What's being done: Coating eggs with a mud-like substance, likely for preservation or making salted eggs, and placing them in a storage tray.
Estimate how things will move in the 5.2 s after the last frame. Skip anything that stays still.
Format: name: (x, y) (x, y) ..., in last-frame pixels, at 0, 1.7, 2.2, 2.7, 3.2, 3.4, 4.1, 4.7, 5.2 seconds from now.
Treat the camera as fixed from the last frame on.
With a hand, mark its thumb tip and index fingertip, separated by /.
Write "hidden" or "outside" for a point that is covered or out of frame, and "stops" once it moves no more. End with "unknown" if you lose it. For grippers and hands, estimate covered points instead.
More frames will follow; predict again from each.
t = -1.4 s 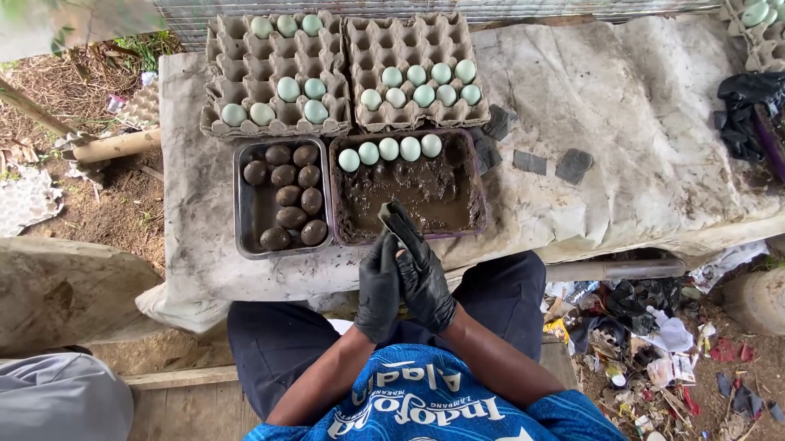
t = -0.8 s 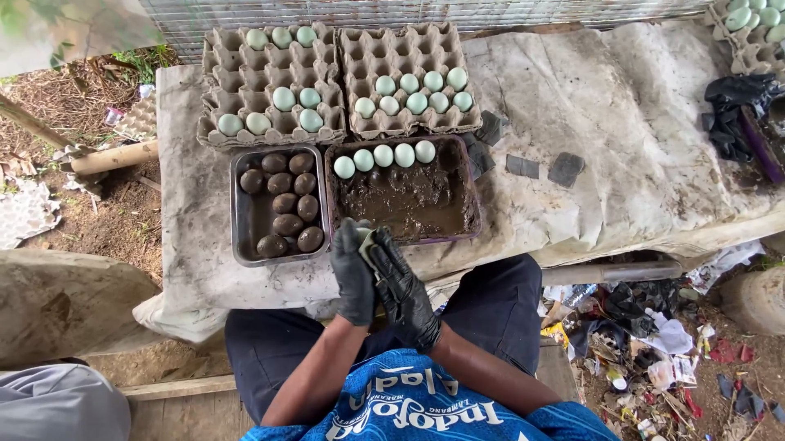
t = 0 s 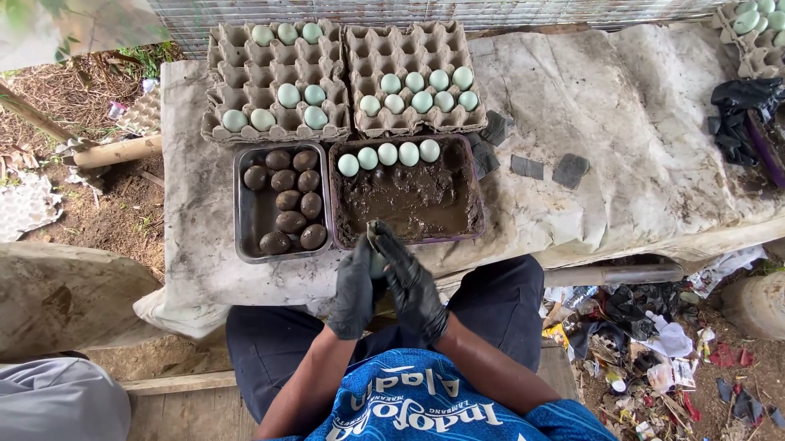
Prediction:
pale blue-green duck egg: (377, 265) hidden hidden hidden (391, 252) (385, 249) (363, 239) (386, 258) (388, 257)
grey-green sandpaper piece: (373, 235) (384, 224) (378, 231) (369, 244) (379, 224) (370, 242) (374, 245) (384, 226) (385, 223)
left hand: (369, 228)/(379, 248) (374, 230)/(375, 238) (373, 240)/(386, 230) (348, 228)/(365, 228) (369, 238)/(376, 235) (363, 237)/(374, 236) (346, 229)/(355, 215) (392, 239)/(394, 245) (397, 245)/(400, 246)
right hand: (386, 263)/(374, 237) (389, 266)/(387, 242) (387, 258)/(375, 223) (380, 271)/(371, 235) (391, 255)/(377, 226) (382, 269)/(370, 238) (382, 273)/(376, 238) (398, 244)/(388, 210) (397, 234)/(386, 216)

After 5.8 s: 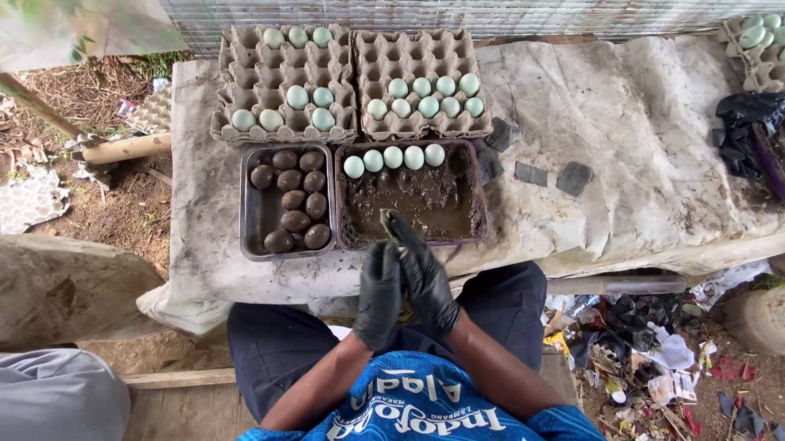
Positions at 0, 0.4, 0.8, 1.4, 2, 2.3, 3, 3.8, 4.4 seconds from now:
pale blue-green duck egg: (392, 256) (393, 255) hidden hidden (365, 246) (394, 266) hidden hidden hidden
grey-green sandpaper piece: (388, 224) (379, 222) (386, 231) (373, 245) (382, 245) (396, 227) (387, 235) (390, 229) (384, 240)
left hand: (386, 240)/(392, 242) (379, 238)/(386, 239) (378, 240)/(384, 237) (368, 237)/(372, 229) (371, 225)/(372, 234) (404, 253)/(406, 251) (384, 242)/(390, 247) (385, 235)/(390, 240) (376, 230)/(380, 220)
right hand: (389, 251)/(384, 218) (385, 257)/(381, 220) (394, 253)/(388, 217) (390, 270)/(386, 231) (392, 270)/(390, 238) (406, 238)/(395, 210) (394, 258)/(384, 228) (400, 273)/(387, 232) (392, 266)/(383, 232)

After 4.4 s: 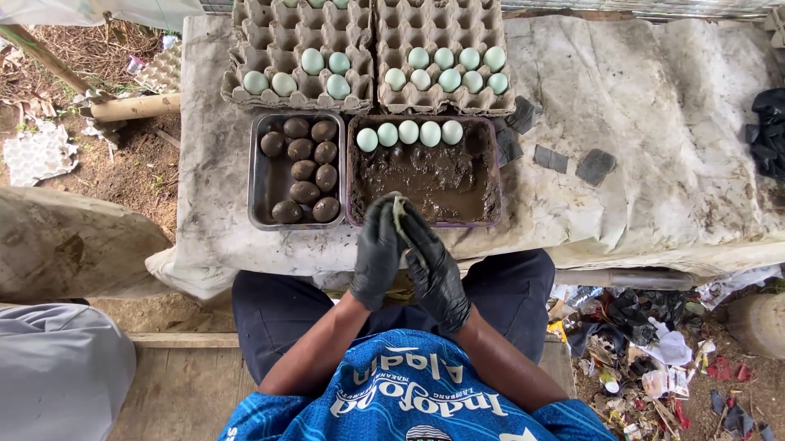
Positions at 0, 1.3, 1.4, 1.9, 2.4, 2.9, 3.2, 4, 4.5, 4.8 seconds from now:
pale blue-green duck egg: hidden (410, 239) (408, 247) (397, 238) (385, 228) (389, 230) (391, 231) hidden hidden hidden
left hand: (389, 206)/(394, 196) (400, 216)/(402, 220) (402, 218)/(403, 223) (398, 213)/(403, 221) (380, 201)/(381, 210) (401, 206)/(405, 203) (388, 202)/(386, 212) (406, 217)/(408, 226) (380, 204)/(392, 209) (398, 215)/(405, 221)
right hand: (405, 244)/(398, 208) (412, 232)/(419, 200) (416, 231)/(419, 201) (400, 239)/(395, 204) (399, 249)/(393, 213) (401, 251)/(400, 213) (403, 251)/(401, 214) (407, 226)/(403, 199) (400, 241)/(393, 213) (404, 241)/(400, 204)

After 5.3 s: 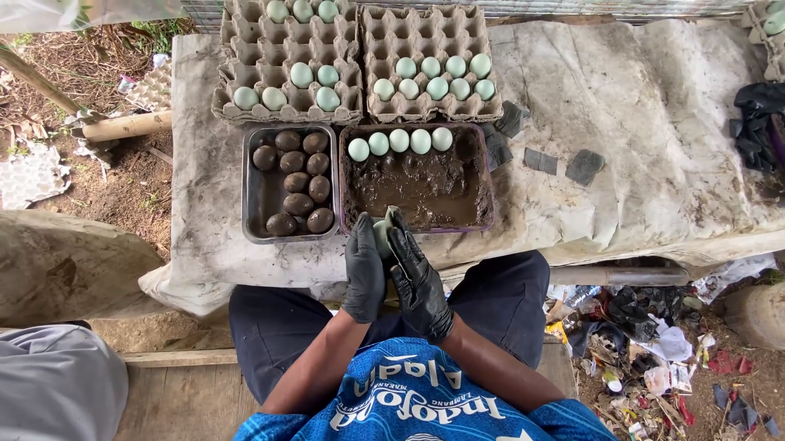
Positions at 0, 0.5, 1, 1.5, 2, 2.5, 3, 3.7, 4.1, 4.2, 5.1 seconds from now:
grey-green sandpaper piece: (389, 224) (395, 218) (392, 215) (409, 227) (387, 223) (378, 230) (398, 217) (397, 226) (395, 226) (379, 238) (399, 219)
left hand: (371, 217)/(379, 215) (387, 220)/(393, 228) (385, 220)/(381, 198) (379, 210)/(385, 218) (380, 221)/(382, 220) (363, 214)/(369, 213) (388, 228)/(388, 221) (384, 218)/(397, 219) (392, 223)/(393, 234) (372, 207)/(378, 221) (389, 233)/(392, 226)
right hand: (393, 254)/(389, 217) (401, 246)/(393, 214) (406, 242)/(396, 210) (407, 256)/(414, 221) (388, 253)/(384, 223) (386, 267)/(380, 231) (404, 246)/(401, 212) (397, 255)/(395, 219) (402, 251)/(397, 216) (390, 268)/(385, 233) (405, 251)/(401, 215)

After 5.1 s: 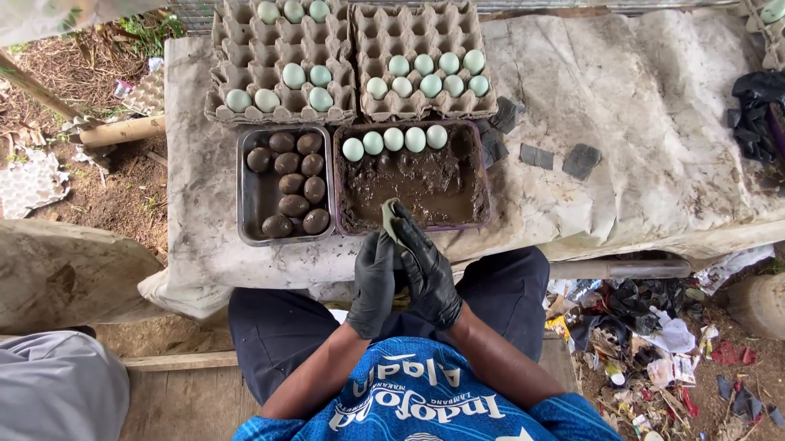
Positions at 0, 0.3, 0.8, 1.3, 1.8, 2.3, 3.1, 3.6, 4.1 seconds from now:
pale blue-green duck egg: hidden hidden (368, 214) (370, 226) (368, 232) (292, 127) (302, 100) (293, 101) (293, 101)
grey-green sandpaper piece: (390, 220) (377, 241) (414, 206) (370, 239) (423, 216) (547, 185) (536, 183) (533, 188) (530, 183)
left hand: (383, 234)/(386, 227) (370, 227)/(377, 221) (348, 195)/(373, 196) (359, 208)/(376, 216) (362, 216)/(367, 216) (307, 125)/(291, 121) (294, 107)/(306, 82) (340, 90)/(343, 68) (373, 95)/(381, 62)
right hand: (397, 252)/(392, 217) (388, 269)/(381, 233) (419, 230)/(411, 201) (380, 269)/(369, 238) (439, 243)/(429, 229) (560, 192)/(559, 186) (546, 189)/(546, 178) (543, 193)/(543, 182) (542, 194)/(539, 182)

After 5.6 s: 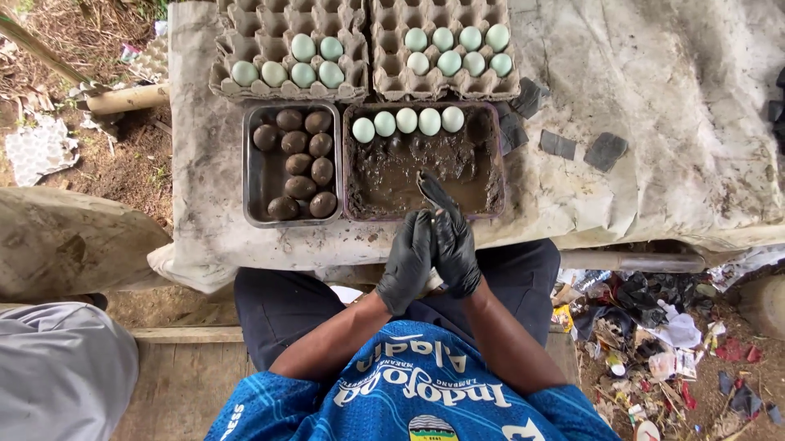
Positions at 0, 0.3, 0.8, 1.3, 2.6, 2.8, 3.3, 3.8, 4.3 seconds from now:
grey-green sandpaper piece: (428, 191) (411, 205) (403, 196) (386, 215) (408, 211) (391, 218) (392, 220) (392, 212) (391, 210)
left hand: (422, 205)/(434, 206) (396, 187)/(406, 185) (404, 212)/(406, 204) (371, 197)/(364, 170) (391, 220)/(380, 183) (380, 210)/(368, 178) (372, 201)/(367, 172) (381, 219)/(378, 191) (365, 201)/(361, 175)
right hand: (426, 210)/(421, 184) (415, 242)/(410, 205) (416, 227)/(408, 192) (402, 252)/(398, 213) (417, 244)/(412, 205) (404, 255)/(402, 214) (396, 256)/(396, 215) (401, 236)/(391, 199) (404, 249)/(394, 210)

